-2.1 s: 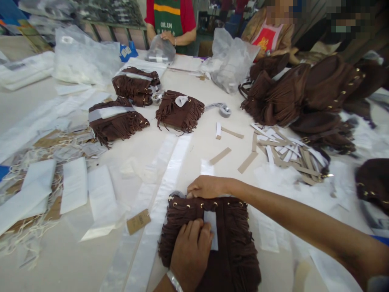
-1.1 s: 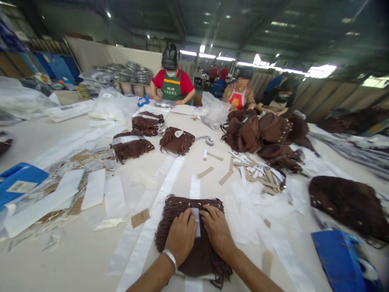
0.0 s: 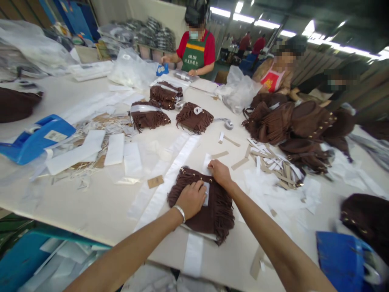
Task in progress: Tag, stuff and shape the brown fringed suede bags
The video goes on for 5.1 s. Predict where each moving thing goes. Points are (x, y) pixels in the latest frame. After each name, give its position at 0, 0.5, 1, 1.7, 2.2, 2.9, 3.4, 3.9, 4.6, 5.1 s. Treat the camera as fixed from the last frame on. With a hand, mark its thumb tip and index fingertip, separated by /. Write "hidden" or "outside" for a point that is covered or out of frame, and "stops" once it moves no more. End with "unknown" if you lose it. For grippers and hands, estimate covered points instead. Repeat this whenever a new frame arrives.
brown fringed suede bag: (202, 203) (204, 192) (207, 185) (207, 184) (207, 181) (206, 184) (205, 184) (205, 183) (206, 182) (205, 173)
white paper wrapping strip: (194, 253) (194, 253) (194, 253) (194, 253) (202, 220) (207, 190) (206, 190) (207, 190) (208, 190) (213, 176)
left hand: (207, 193)/(207, 189) (208, 188)/(207, 183) (210, 181)/(209, 176) (210, 179)/(209, 174) (210, 178)/(211, 173) (205, 177)/(211, 171) (206, 179)/(211, 172) (207, 178)/(211, 166) (208, 177)/(212, 170) (211, 184)/(214, 175)
right hand: (209, 166)/(210, 167) (209, 283)/(196, 262) outside (204, 258)/(205, 263) (214, 209)/(212, 215) (213, 176)/(216, 182) (213, 178)/(216, 180) (211, 175)/(216, 180) (213, 156)/(212, 152) unknown

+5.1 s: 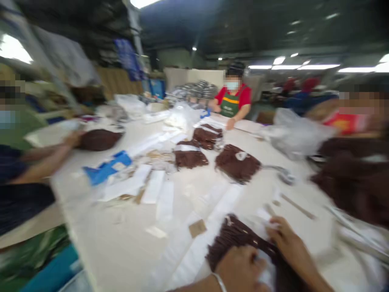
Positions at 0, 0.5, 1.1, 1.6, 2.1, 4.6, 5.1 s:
brown fringed suede bag: (252, 260) (253, 270) (255, 284) (253, 281) (255, 282) hidden hidden
white paper wrapping strip: (265, 269) (261, 252) outside outside outside hidden hidden

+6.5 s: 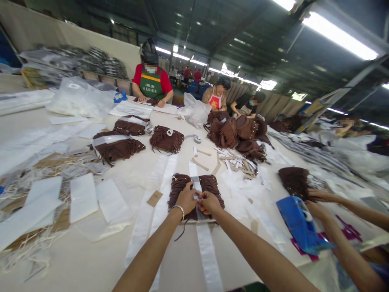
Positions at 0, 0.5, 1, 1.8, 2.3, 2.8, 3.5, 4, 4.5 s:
brown fringed suede bag: (196, 198) (197, 198) (197, 199) (198, 197) (200, 198) (199, 199) (205, 202) (200, 204) (203, 193)
white paper wrapping strip: (198, 195) (198, 195) (198, 195) (199, 197) (201, 198) (200, 200) (200, 200) (201, 202) (205, 194)
left hand: (194, 201)/(199, 196) (198, 200)/(199, 197) (197, 201)/(199, 197) (197, 199)/(199, 197) (198, 196)/(201, 193) (201, 197)/(198, 185) (198, 218)/(193, 209) (205, 222)/(205, 225) (190, 197)/(193, 197)

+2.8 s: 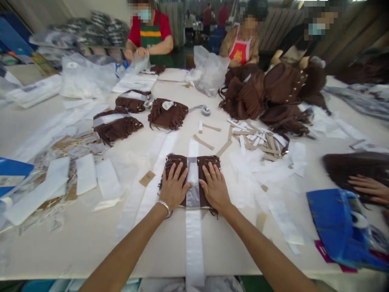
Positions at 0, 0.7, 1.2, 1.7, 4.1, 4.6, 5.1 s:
brown fringed suede bag: (192, 182) (192, 189) (194, 187) (192, 178) (107, 116) stops
brown fringed suede bag: (168, 114) (168, 114) (168, 114) (168, 114) (168, 114) (167, 98) (198, 79)
white paper wrapping strip: (193, 183) (193, 183) (193, 186) (191, 180) (106, 109) stops
left hand: (190, 182)/(189, 168) (173, 208)/(172, 197) (190, 209)/(192, 211) (173, 183)/(182, 182) unknown
right hand: (202, 180)/(204, 166) (224, 187)/(221, 174) (185, 157)/(190, 159) (187, 151)/(187, 163) (132, 121)/(130, 107) (168, 95)/(170, 95) (197, 61)/(203, 64)

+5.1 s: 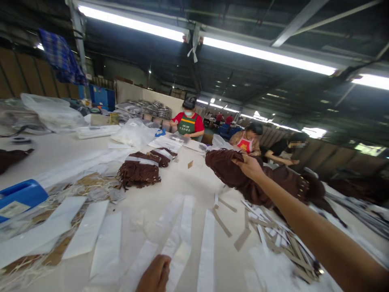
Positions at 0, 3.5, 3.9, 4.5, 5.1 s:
brown fringed suede bag: (230, 167) outside outside outside outside

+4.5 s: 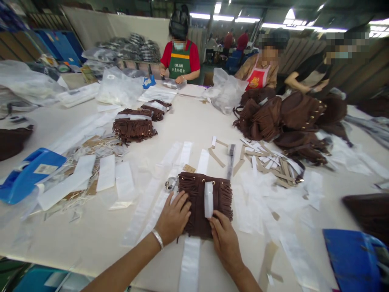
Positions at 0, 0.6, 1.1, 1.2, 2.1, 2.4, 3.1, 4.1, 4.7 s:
brown fringed suede bag: (204, 204) (203, 206) (202, 206) (204, 206) (195, 197) (199, 202) stops
left hand: (186, 211)/(190, 203) (184, 220)/(193, 209) (179, 230)/(193, 219) (168, 226)/(183, 215) (177, 164)/(181, 172) (176, 161)/(171, 175) (198, 218)/(201, 199) (198, 210)/(197, 193) (196, 214)/(196, 199)
right hand: (216, 228)/(209, 219) (217, 220)/(221, 206) (233, 238)/(220, 218) (243, 239)/(229, 218) (189, 180)/(188, 181) (192, 178)/(190, 175) (225, 210)/(223, 198) (203, 168)/(201, 163) (182, 171)/(186, 173)

